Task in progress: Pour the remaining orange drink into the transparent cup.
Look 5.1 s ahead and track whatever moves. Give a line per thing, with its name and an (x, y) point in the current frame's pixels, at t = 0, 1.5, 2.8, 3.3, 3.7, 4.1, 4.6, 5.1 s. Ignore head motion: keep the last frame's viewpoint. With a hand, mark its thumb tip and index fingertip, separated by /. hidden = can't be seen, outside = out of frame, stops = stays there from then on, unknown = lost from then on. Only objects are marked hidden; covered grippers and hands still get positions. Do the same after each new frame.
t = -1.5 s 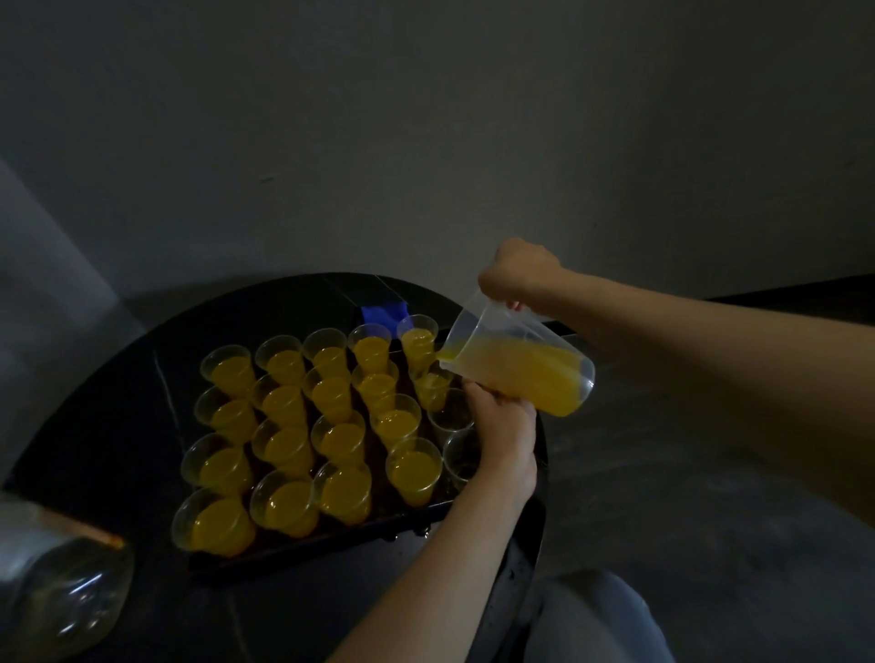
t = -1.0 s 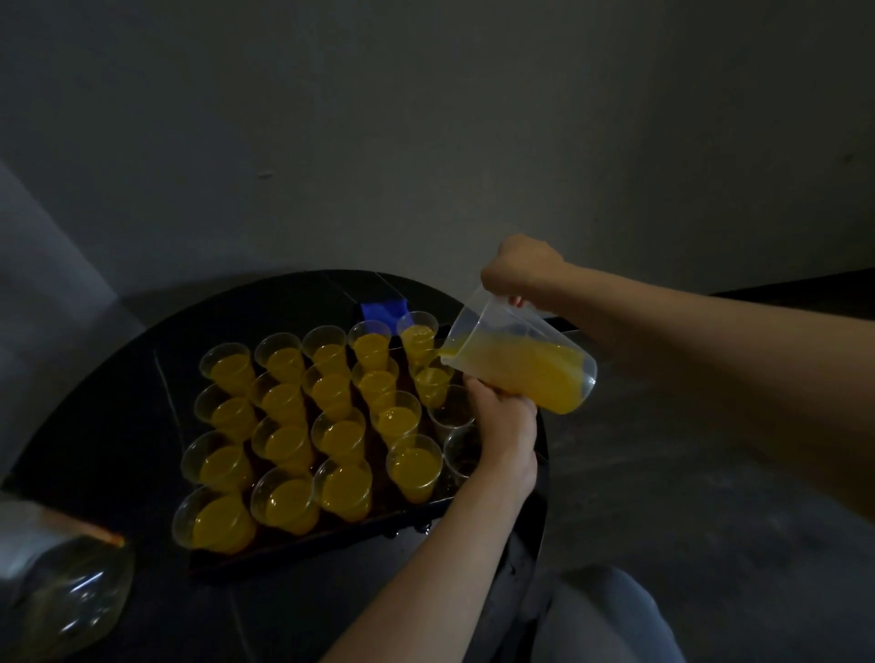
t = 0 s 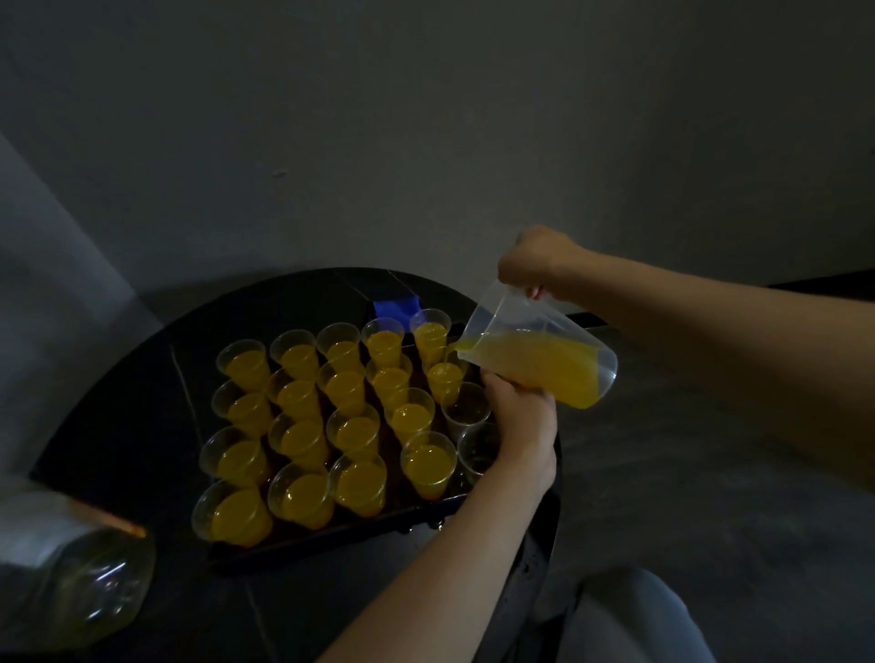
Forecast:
clear plastic measuring jug: (537, 347) (568, 404) (578, 409) (568, 410) stops
left hand: (531, 365)/(493, 339) (583, 465)/(520, 393) (583, 436)/(550, 404) (575, 445)/(540, 402) (553, 423)/(548, 402) (563, 435)/(548, 407) (560, 435)/(539, 403) (565, 442)/(532, 401)
right hand: (507, 268)/(513, 279) (567, 323)/(572, 343) (548, 319)/(560, 337) (541, 323)/(551, 340) stops

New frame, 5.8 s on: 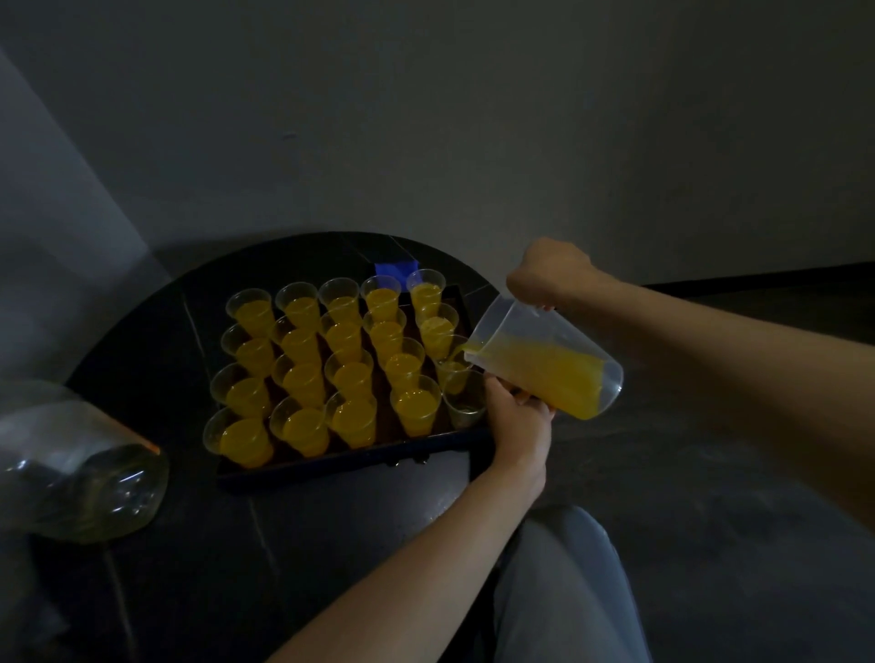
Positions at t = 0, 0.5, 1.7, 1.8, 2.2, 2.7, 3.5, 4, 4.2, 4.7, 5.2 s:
clear plastic measuring jug: (544, 355) (547, 354) (547, 352) (547, 353) (550, 354) (543, 357) (559, 389) (561, 395) stops
left hand: (536, 386)/(510, 349) (535, 384)/(520, 347) (524, 374)/(518, 345) (525, 375)/(517, 346) (534, 388)/(515, 350) (545, 414)/(506, 350) (556, 461)/(512, 387) (561, 459)/(510, 391) (561, 459)/(516, 394) (562, 453)/(527, 398) (557, 450)/(527, 398)
right hand: (524, 277)/(530, 290) (522, 274)/(530, 285) (513, 278)/(522, 289) (514, 280)/(522, 289) (522, 277)/(528, 288) (530, 282)/(535, 296) (550, 313)/(559, 325) (547, 316)/(557, 330) (539, 312)/(552, 325) (538, 317)/(548, 329) (537, 314)/(546, 330)

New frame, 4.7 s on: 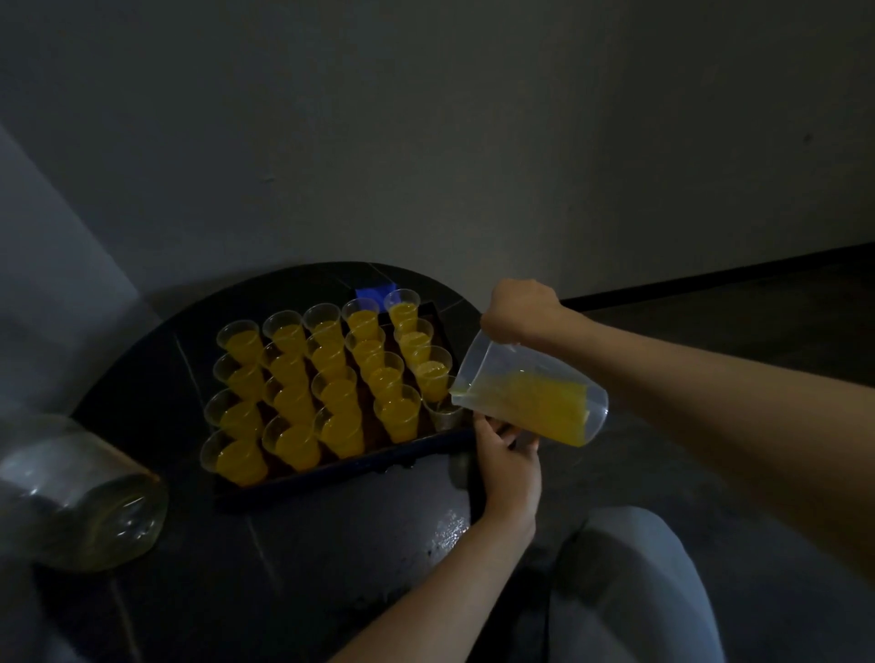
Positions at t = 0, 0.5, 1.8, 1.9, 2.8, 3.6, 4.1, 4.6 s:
left hand: (531, 439)/(496, 393) (527, 437)/(497, 393) (517, 422)/(500, 395) (517, 431)/(503, 393) (518, 425)/(507, 395) (506, 413)/(507, 393) (503, 410)/(515, 396) (516, 414)/(514, 393)

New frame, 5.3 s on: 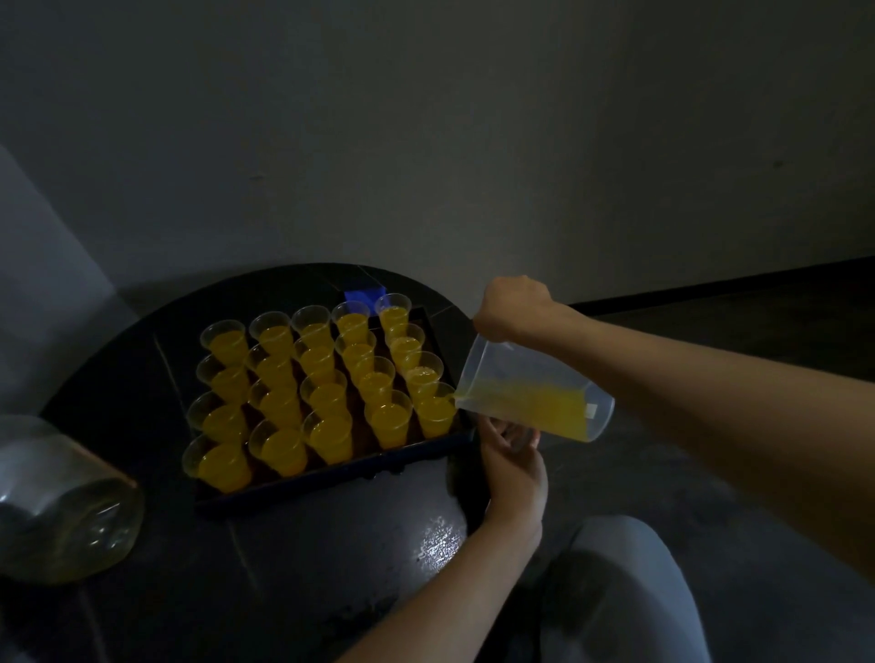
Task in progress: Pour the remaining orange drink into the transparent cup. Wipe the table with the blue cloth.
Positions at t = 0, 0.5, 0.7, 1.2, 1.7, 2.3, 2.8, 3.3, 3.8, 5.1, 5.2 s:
clear plastic measuring jug: (533, 388) (532, 387) (533, 387) (533, 385) (525, 388) (496, 370) (300, 337) (129, 334) (96, 340) (98, 380) (92, 376)
left hand: (510, 415)/(506, 397) (509, 418)/(505, 400) (510, 416)/(506, 398) (514, 422)/(507, 400) (503, 399)/(499, 397) (489, 431)/(450, 373) (299, 420)/(238, 345) (142, 398)/(28, 343) (141, 387)/(6, 355) (127, 389)/(79, 425) (141, 381)/(85, 407)
right hand: (489, 312)/(498, 321) (489, 312)/(496, 320) (484, 313)/(496, 318) (483, 312)/(492, 318) (481, 311)/(492, 318) (491, 288)/(502, 300) (306, 231)/(328, 282) (116, 217)/(131, 260) (94, 245)/(92, 281) (142, 297)/(160, 279) (159, 292)/(174, 274)

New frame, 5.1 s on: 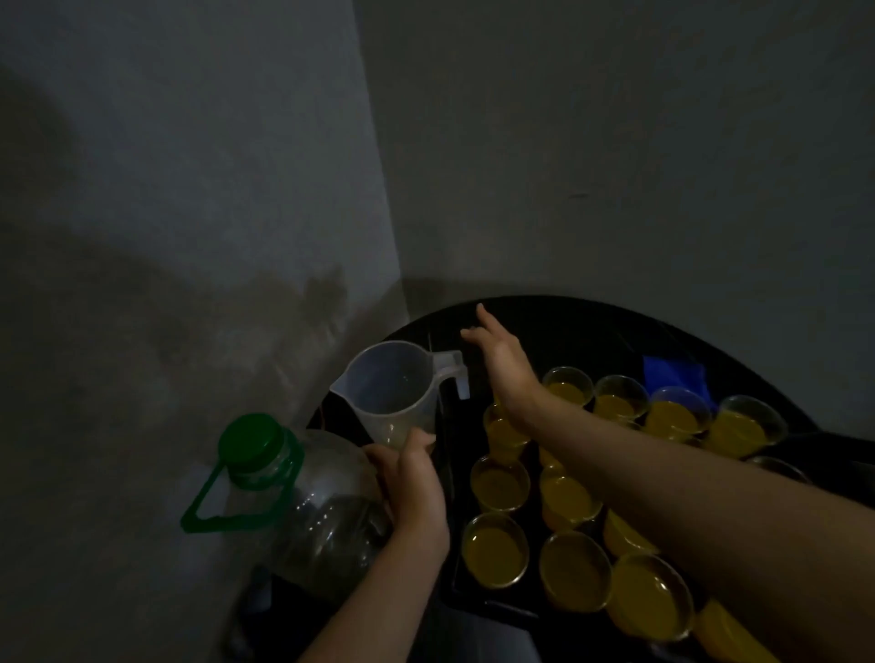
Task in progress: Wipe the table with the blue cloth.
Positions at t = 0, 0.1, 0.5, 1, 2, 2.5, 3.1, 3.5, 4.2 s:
blue cloth: (675, 377) (675, 377) (675, 377) (675, 377) (632, 372) (523, 352) (510, 340) (514, 289) (404, 545)
left hand: (430, 429)/(375, 439) (449, 430)/(386, 427) (484, 382)/(441, 375) (640, 329)/(642, 296) (612, 372)/(621, 371) (516, 362)/(500, 349) (507, 363)/(497, 358) (495, 283)/(502, 271) (385, 532)/(379, 536)
right hand: (467, 328)/(480, 307) (487, 328)/(497, 306) (614, 297)/(624, 272) (737, 312)/(703, 325) (679, 376)/(640, 379) (553, 355)/(525, 356) (525, 343)/(515, 339) (528, 265)/(514, 266) (444, 487)/(410, 490)

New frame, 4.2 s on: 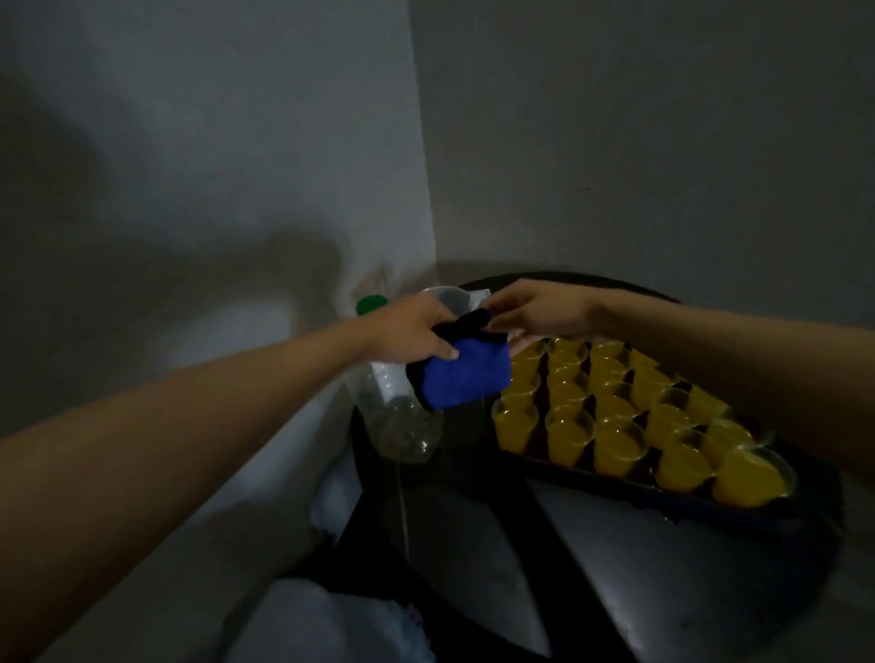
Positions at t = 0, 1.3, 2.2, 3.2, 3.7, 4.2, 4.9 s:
blue cloth: (462, 366) (449, 503) (424, 459) (396, 439) (445, 456) (531, 488) (710, 530)
left hand: (452, 356)/(449, 357) (448, 628)/(438, 547) (435, 531)/(421, 463) (389, 517)/(389, 450) (448, 539)/(440, 467) (542, 577)/(525, 495) (746, 647)/(703, 534)
right hand: (486, 328)/(466, 332) (426, 582)/(450, 534) (392, 515)/(422, 464) (353, 490)/(392, 446) (410, 513)/(442, 464) (505, 551)/(526, 493) (690, 595)/(703, 531)

